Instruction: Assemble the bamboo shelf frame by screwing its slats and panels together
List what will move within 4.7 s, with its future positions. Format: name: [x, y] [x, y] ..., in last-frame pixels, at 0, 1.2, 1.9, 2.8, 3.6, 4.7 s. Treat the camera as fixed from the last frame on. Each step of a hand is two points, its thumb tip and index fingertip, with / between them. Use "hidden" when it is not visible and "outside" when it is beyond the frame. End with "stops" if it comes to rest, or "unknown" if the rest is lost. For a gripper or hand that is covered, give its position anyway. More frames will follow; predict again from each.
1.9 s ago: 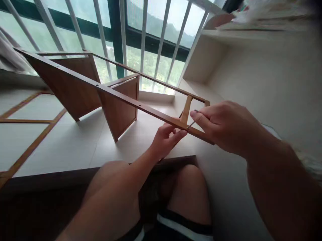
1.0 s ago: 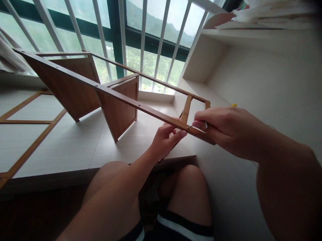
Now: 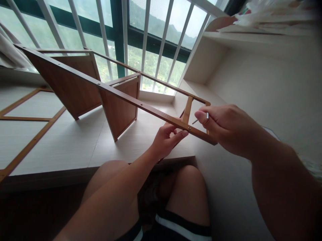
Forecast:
right hand: [196, 115]/[202, 128] [200, 126]/[185, 117] [199, 123]/[187, 121] [199, 128]/[193, 126] [199, 124]/[195, 127] [200, 124]/[190, 123]

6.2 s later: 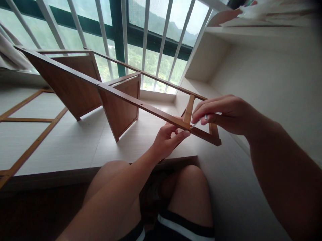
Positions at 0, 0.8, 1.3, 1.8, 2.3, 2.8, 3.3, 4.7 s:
right hand: [203, 126]/[193, 126] [204, 125]/[195, 124] [203, 123]/[198, 123] [202, 124]/[199, 124] [200, 126]/[200, 127] [201, 126]/[200, 126] [200, 124]/[192, 122] [193, 123]/[195, 124]

